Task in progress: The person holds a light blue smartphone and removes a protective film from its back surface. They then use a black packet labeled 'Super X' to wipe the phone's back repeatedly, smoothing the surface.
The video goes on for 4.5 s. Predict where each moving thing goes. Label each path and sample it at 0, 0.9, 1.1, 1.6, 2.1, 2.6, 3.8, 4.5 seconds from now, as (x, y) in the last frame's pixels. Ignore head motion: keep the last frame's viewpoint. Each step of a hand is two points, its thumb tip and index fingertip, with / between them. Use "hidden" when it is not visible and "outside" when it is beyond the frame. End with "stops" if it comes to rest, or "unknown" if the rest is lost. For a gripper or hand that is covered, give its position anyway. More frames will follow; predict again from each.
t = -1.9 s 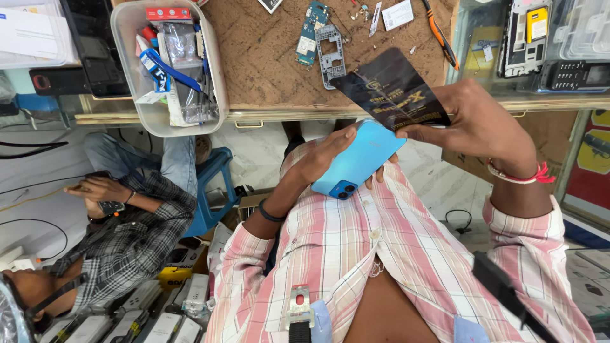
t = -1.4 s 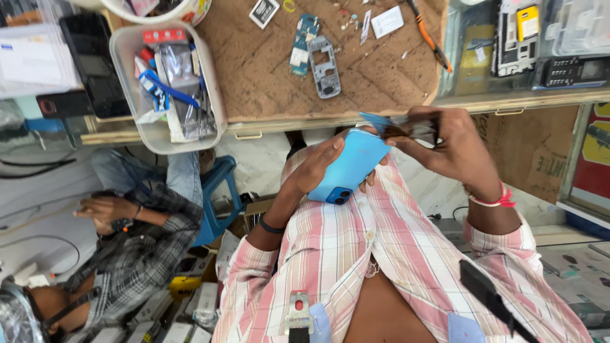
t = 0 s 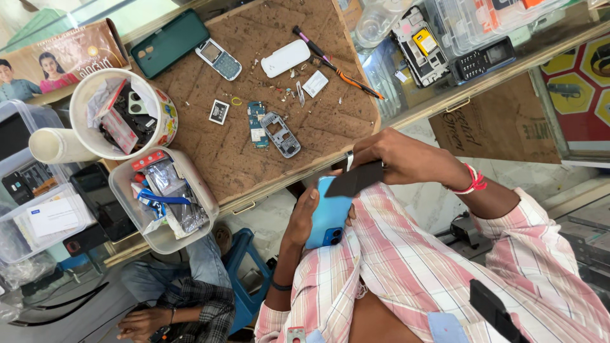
light blue smartphone: (329, 212) (330, 203) (334, 195) (340, 161) (343, 156) (333, 184) (339, 203) (334, 209)
black Super X packet: (356, 179) (405, 158) (407, 156) (410, 112) (374, 63) (378, 114) (388, 128) (387, 134)
left hand: (314, 189)/(339, 173) (316, 186)/(343, 169) (321, 175)/(351, 162) (322, 140)/(348, 123) (311, 140)/(335, 124) (301, 172)/(329, 142) (303, 195)/(324, 161) (308, 196)/(335, 164)
right hand: (376, 178)/(356, 169) (362, 173)/(363, 166) (368, 168)/(369, 161) (378, 120)/(365, 115) (355, 105)/(350, 99) (353, 142)/(351, 128) (351, 156)/(351, 149) (360, 163)/(357, 153)

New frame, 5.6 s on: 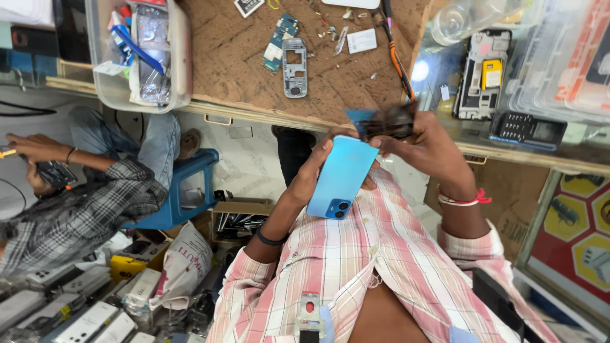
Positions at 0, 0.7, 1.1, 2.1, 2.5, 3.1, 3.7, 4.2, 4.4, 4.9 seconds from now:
light blue smartphone: (342, 177) (342, 176) (350, 164) (340, 60) (342, 48) (337, 42) (339, 39) (346, 56) (355, 54) (358, 51)
black Super X packet: (383, 122) (376, 145) (370, 98) outside outside outside outside outside outside outside
left hand: (329, 139)/(358, 137) (328, 131)/(356, 134) (332, 120)/(358, 125) (298, 27)/(331, 7) (300, 16)/outside (293, 14)/outside (293, 5)/outside (303, 15)/outside (311, 13)/outside (324, 18)/(346, 1)
right hand: (372, 145)/(377, 143) (372, 142)/(369, 132) (371, 127)/(373, 118) (429, 5)/outside (403, 11)/outside (377, 35)/outside (353, 50)/outside (355, 47)/(367, 17) (395, 21)/outside outside

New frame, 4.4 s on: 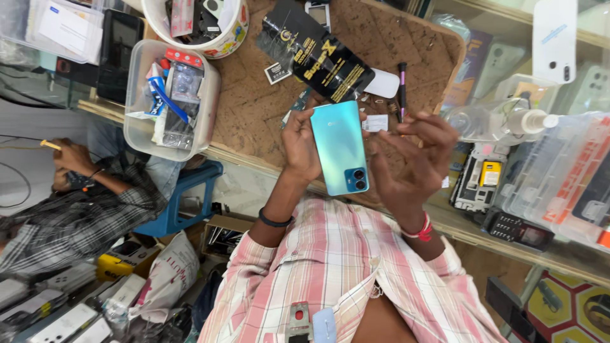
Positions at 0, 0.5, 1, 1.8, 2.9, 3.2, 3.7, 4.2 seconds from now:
light blue smartphone: (340, 148) (344, 144) (345, 147) (346, 195) (351, 198) (349, 197) (349, 194) (353, 199)
black Super X packet: (315, 53) (327, 54) (324, 53) (347, 108) (378, 117) (387, 117) (384, 111) (375, 107)
left hand: (307, 108)/(343, 99) (318, 112)/(339, 102) (317, 107)/(346, 100) (328, 150)/(359, 144) (339, 156)/(362, 158) (335, 155)/(358, 158) (332, 149)/(356, 155) (355, 160)/(352, 154)
right hand: (374, 140)/(383, 128) (382, 109)/(443, 94) (377, 164)/(403, 185) (365, 147)/(369, 144) (382, 167)/(384, 161) (381, 164)/(383, 160) (376, 156)/(377, 151) (370, 155)/(370, 160)

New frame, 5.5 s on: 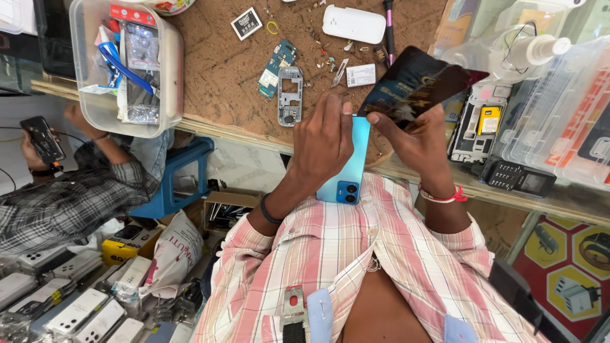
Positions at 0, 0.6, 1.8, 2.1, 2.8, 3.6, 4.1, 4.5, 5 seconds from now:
black Super X packet: (417, 86) (436, 69) (437, 84) (427, 94) (420, 72) (416, 93) (421, 78) (425, 101) (433, 88)
right hand: (370, 116)/(377, 114) (373, 117)/(379, 121) (370, 120)/(375, 120) (365, 131)/(379, 115) (372, 121)/(374, 121) (362, 135)/(366, 127) (365, 130)/(370, 128) (367, 143)/(373, 132) (368, 131)/(378, 128)

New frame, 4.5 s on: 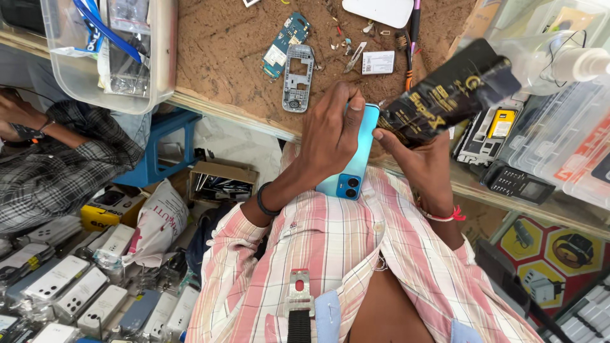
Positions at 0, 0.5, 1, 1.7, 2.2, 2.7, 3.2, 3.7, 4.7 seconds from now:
light blue smartphone: (352, 152) (355, 151) (359, 152) (366, 141) (360, 155) (351, 163) (351, 71) (342, 48) (346, 62)
black Super X packet: (446, 94) (458, 82) (470, 62) (461, 26) (450, 116) (422, 129) (499, 47) (457, 87) (456, 101)
left hand: (359, 99)/(355, 103) (368, 99)/(360, 100) (368, 97)/(364, 100) (350, 103)/(394, 119) (372, 123)/(392, 130) (376, 132)/(382, 139) (273, 56)/(343, 38) (294, 28)/(368, 22) (298, 48)/(374, 47)
right hand: (377, 133)/(384, 122) (380, 121)/(391, 119) (393, 109)/(399, 104) (412, 99)/(416, 87) (405, 128)/(409, 116) (416, 142)/(411, 133) (414, 101)/(428, 89) (385, 114)/(402, 106) (389, 112)/(398, 109)

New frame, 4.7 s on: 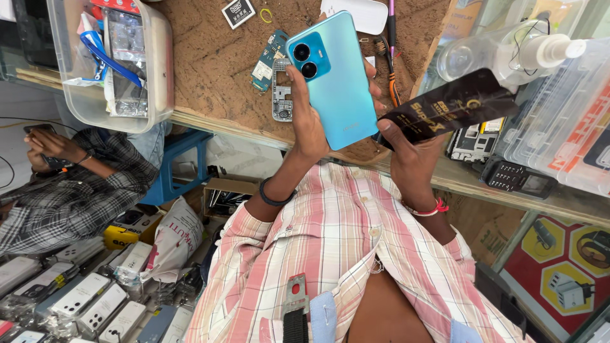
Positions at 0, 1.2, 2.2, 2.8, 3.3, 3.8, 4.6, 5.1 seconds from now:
light blue smartphone: (334, 81) (348, 75) (349, 86) (347, 98) (351, 103) (356, 107) (369, 110) (372, 108)
black Super X packet: (446, 108) (448, 103) (445, 86) (447, 94) (450, 118) (454, 92) (459, 98) (468, 84)
left hand: (287, 72)/(359, 64) (301, 61)/(372, 50) (303, 60)/(360, 34) (298, 56)/(345, 30) (306, 68)/(347, 40) (311, 72)/(354, 53) (328, 80)/(367, 58) (331, 78)/(370, 56)
right hand: (382, 122)/(391, 119) (386, 112)/(398, 108) (386, 115)/(397, 107) (384, 131)/(397, 120) (384, 127)/(391, 131) (390, 124)/(404, 116) (396, 117)/(403, 113) (398, 121)/(414, 105)

